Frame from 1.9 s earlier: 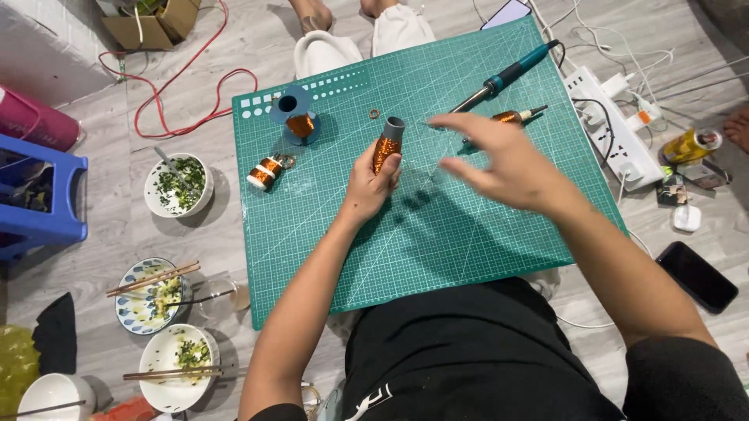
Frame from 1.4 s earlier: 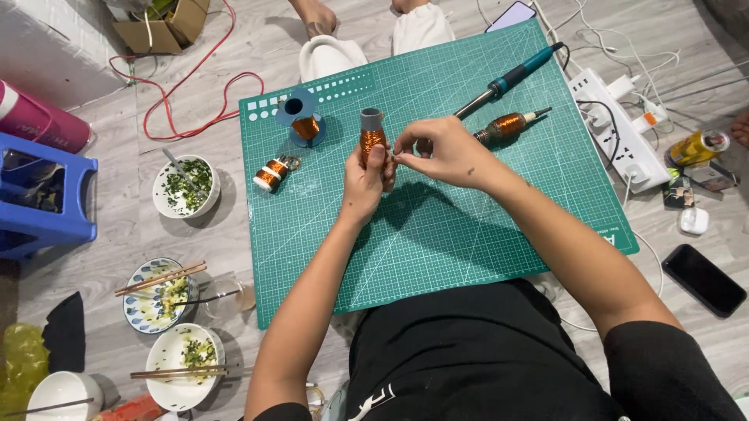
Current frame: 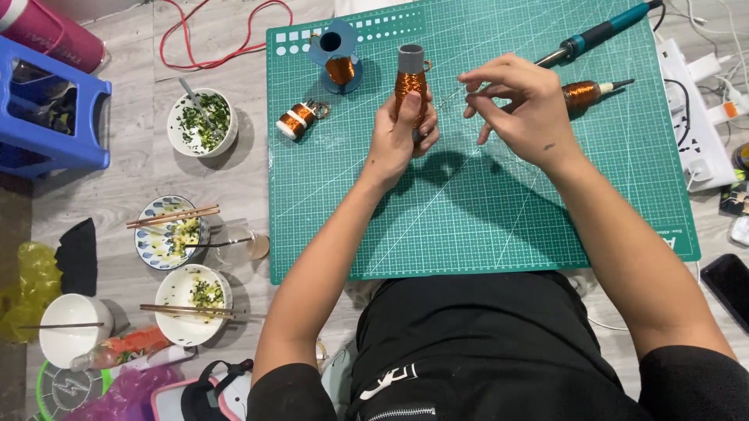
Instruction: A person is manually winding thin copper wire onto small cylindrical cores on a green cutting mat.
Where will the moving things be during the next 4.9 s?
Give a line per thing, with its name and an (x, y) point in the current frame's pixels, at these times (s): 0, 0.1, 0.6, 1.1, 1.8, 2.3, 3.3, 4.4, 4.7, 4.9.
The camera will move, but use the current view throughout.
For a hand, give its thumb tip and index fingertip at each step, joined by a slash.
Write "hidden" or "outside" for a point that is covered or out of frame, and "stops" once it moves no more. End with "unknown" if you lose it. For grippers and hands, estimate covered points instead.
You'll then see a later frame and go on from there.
gray tube wound with copper wire: (410, 89) (412, 87) (410, 87) (411, 84) (413, 86) (419, 88) (348, 198) (327, 192) (329, 143) (343, 113)
left hand: (413, 94)/(434, 99) (415, 94)/(435, 96) (418, 91)/(434, 94) (421, 90)/(434, 94) (422, 91)/(437, 93) (432, 94)/(442, 94) (368, 208)/(353, 186) (345, 196)/(326, 182) (348, 144)/(353, 136) (358, 112)/(372, 109)
right hand: (471, 99)/(461, 80) (471, 95)/(462, 77) (469, 93)/(470, 85) (469, 94)/(466, 90) (456, 134)/(445, 96) (462, 120)/(448, 101) (579, 305)/(583, 303) (629, 305)/(623, 292) (648, 303)/(647, 301) (626, 299)/(637, 305)

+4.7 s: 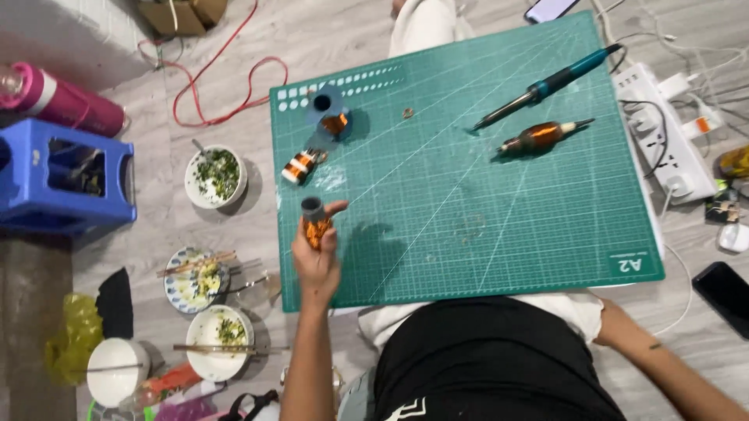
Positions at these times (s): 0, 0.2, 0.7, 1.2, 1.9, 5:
gray tube wound with copper wire: (316, 227) (323, 212) (347, 196) (330, 182) (302, 172) (341, 172)
left hand: (332, 230)/(339, 215) (335, 216)/(352, 202) (347, 200)/(371, 194) (328, 184)/(352, 186) (299, 173)/(319, 174) (352, 183)/(364, 174)
right hand: (649, 339)/(648, 336) (620, 343)/(632, 349) (489, 279)/(477, 221) (533, 214)/(541, 215) (573, 273)/(554, 217) (692, 231)/(698, 207)

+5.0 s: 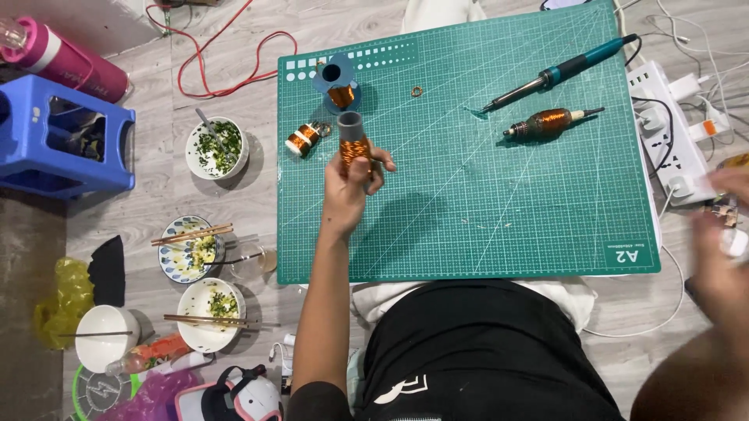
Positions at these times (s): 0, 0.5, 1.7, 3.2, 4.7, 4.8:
gray tube wound with copper wire: (355, 149) (420, 160) (449, 157) (439, 156) (28, 343) (28, 346)
left hand: (365, 158)/(376, 152) (439, 180)/(446, 165) (461, 171)/(472, 161) (446, 165)/(457, 167) outside/(21, 324) outside/(29, 332)
right hand: (703, 206)/(709, 182) (461, 377)/(435, 374) (490, 168)/(485, 153) (480, 182)/(472, 185) (641, 155)/(629, 145) (646, 157)/(633, 146)

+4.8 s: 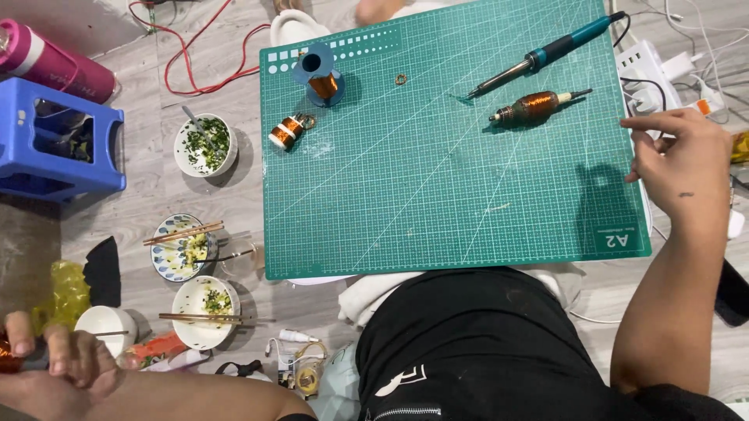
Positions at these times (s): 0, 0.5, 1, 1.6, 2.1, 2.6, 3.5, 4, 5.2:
gray tube wound with copper wire: (9, 354) (11, 367) (149, 302) (424, 173) (407, 141) (450, 192) (462, 185) (452, 196) (424, 171)
left hand: outside/(11, 341) outside/(16, 367) (8, 373)/(31, 358) (431, 188)/(451, 167) (416, 143)/(429, 154) (433, 210)/(429, 190) (427, 172)/(432, 178) (419, 183)/(422, 186) (399, 177)/(399, 173)
right hand: (640, 142)/(626, 131) (730, 139)/(726, 120) (722, 135)/(719, 121) (492, 214)/(473, 142) (476, 193)/(462, 189) (484, 224)/(464, 210) (481, 159)/(479, 168) (469, 184)/(458, 189) (451, 226)/(439, 230)

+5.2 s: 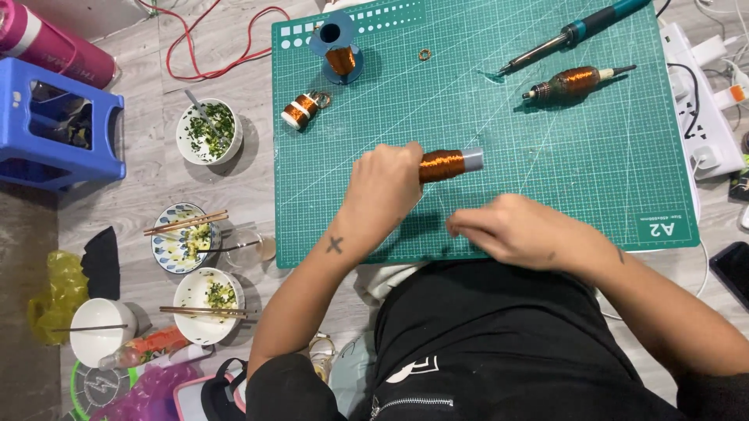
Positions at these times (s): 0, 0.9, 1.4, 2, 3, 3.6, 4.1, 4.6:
gray tube wound with copper wire: (439, 165) (459, 201) (438, 59) (438, 81) (495, 131) (437, 86) (401, 63) (413, 66)
left hand: (412, 171)/(413, 167) (436, 202)/(445, 182) (455, 69)/(450, 86) (446, 90)/(437, 107) (481, 140)/(490, 109) (459, 97)/(457, 79) (417, 64)/(428, 58) (421, 68)/(436, 77)
right hand: (466, 221)/(454, 226) (475, 174)/(464, 182) (478, 119)/(466, 120) (491, 99)/(481, 97) (526, 54)/(511, 69) (512, 63)/(491, 67) (487, 104)/(473, 99) (482, 104)/(481, 95)

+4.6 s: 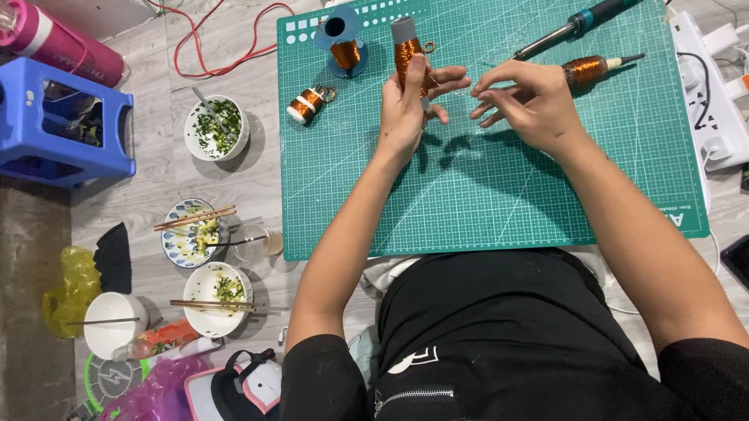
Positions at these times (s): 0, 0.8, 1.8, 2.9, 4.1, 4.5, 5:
gray tube wound with copper wire: (410, 60) (416, 62) (409, 60) (438, 87) (439, 82) (443, 87) (424, 74)
left hand: (418, 62)/(434, 71) (426, 64)/(438, 70) (419, 62)/(433, 69) (467, 95)/(455, 78) (465, 89)/(456, 78) (471, 96)/(459, 80) (442, 78)/(446, 61)
right hand: (480, 97)/(479, 88) (484, 79)/(489, 91) (479, 99)/(473, 91) (488, 96)/(488, 117) (491, 95)/(480, 89) (493, 97)/(485, 96) (483, 100)/(479, 93)

